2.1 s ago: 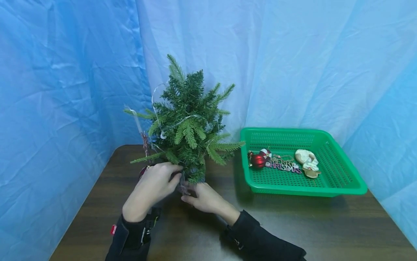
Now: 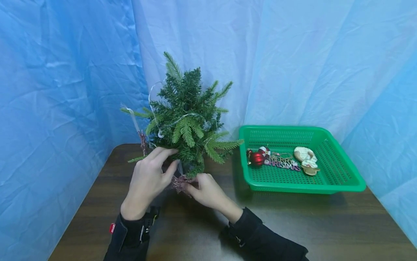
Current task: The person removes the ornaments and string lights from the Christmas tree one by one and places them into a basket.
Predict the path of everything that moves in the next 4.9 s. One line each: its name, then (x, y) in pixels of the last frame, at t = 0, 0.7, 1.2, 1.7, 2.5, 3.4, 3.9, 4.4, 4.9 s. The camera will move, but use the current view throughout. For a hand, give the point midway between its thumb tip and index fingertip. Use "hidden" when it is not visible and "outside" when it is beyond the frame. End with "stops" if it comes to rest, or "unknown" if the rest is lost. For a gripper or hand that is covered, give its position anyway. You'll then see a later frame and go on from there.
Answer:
left hand: (176, 156) (177, 167) (173, 167) (173, 163) (170, 159) (168, 160) (167, 162) stops

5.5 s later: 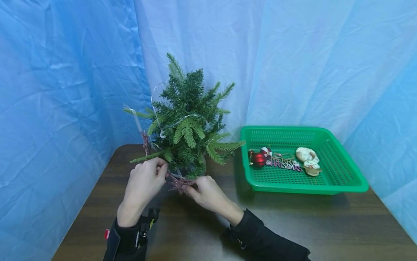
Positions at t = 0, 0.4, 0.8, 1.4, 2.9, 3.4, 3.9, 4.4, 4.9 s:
pink glitter star ornament: (179, 184) (180, 185) (181, 186) (183, 188) (279, 146) (282, 146) (290, 146) (288, 149) (290, 153)
left hand: (166, 166) (165, 165) (166, 168) (169, 172) (246, 192) (269, 190) (262, 184) stops
right hand: (182, 188) (183, 188) (183, 189) (186, 190) (274, 140) (278, 140) (287, 140) (289, 144) (290, 149)

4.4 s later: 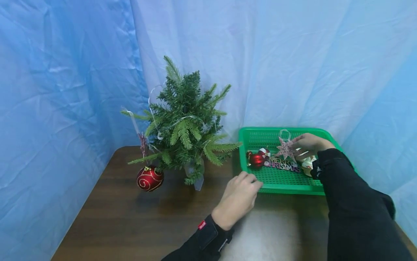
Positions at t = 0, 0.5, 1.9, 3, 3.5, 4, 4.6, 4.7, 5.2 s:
pink glitter star ornament: (285, 149) (286, 154) (284, 158) stops
left hand: (257, 185) (257, 185) (260, 184) (231, 179) (178, 164) (145, 153) (144, 158) stops
right hand: (287, 145) (288, 149) (291, 136) (255, 146) (220, 168) (183, 185) (162, 193) (161, 192) (157, 181)

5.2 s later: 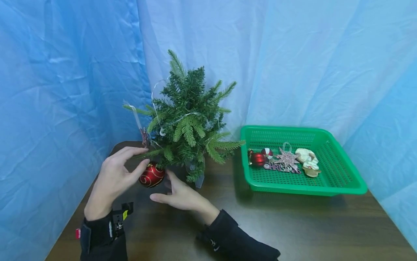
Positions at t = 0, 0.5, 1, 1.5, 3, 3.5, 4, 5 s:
left hand: (146, 156) (147, 156) (146, 158) (147, 157) (143, 153) (142, 154) (140, 151) (138, 159)
right hand: (158, 177) (152, 175) (151, 176) (151, 174) (150, 174) (149, 174) (148, 174) (146, 177)

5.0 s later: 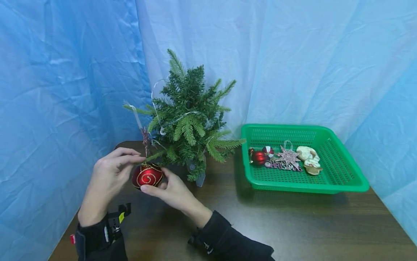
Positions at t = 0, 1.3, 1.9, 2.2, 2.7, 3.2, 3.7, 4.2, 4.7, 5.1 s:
large red bauble with gold swirls: (147, 176) (147, 175) (147, 176) (146, 176) (145, 177) (144, 178) (142, 178) (146, 174) (161, 173) (173, 174)
left hand: (139, 159) (134, 157) (134, 158) (133, 159) (133, 160) (130, 159) (126, 159) (132, 160) (145, 164) (157, 167)
right hand: (147, 177) (148, 174) (148, 175) (147, 175) (146, 175) (145, 177) (145, 174) (150, 171) (164, 169) (176, 170)

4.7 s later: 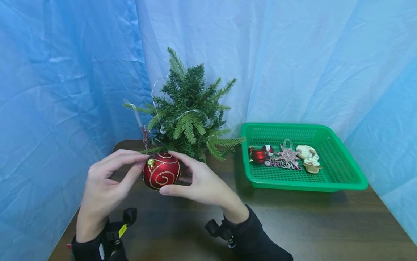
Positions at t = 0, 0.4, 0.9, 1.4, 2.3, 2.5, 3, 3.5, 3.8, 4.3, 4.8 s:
large red bauble with gold swirls: (162, 172) (174, 173) (216, 159) (257, 136) (264, 152) (264, 153) (264, 161) (265, 162) (263, 165) (263, 168) (266, 171)
left hand: (145, 162) (157, 165) (198, 162) (242, 163) (254, 171) (256, 173) (257, 176) (258, 179) stops
right hand: (164, 168) (176, 168) (217, 156) (259, 136) (260, 152) (259, 153) (259, 159) (260, 161) (259, 163) (261, 166) (257, 160)

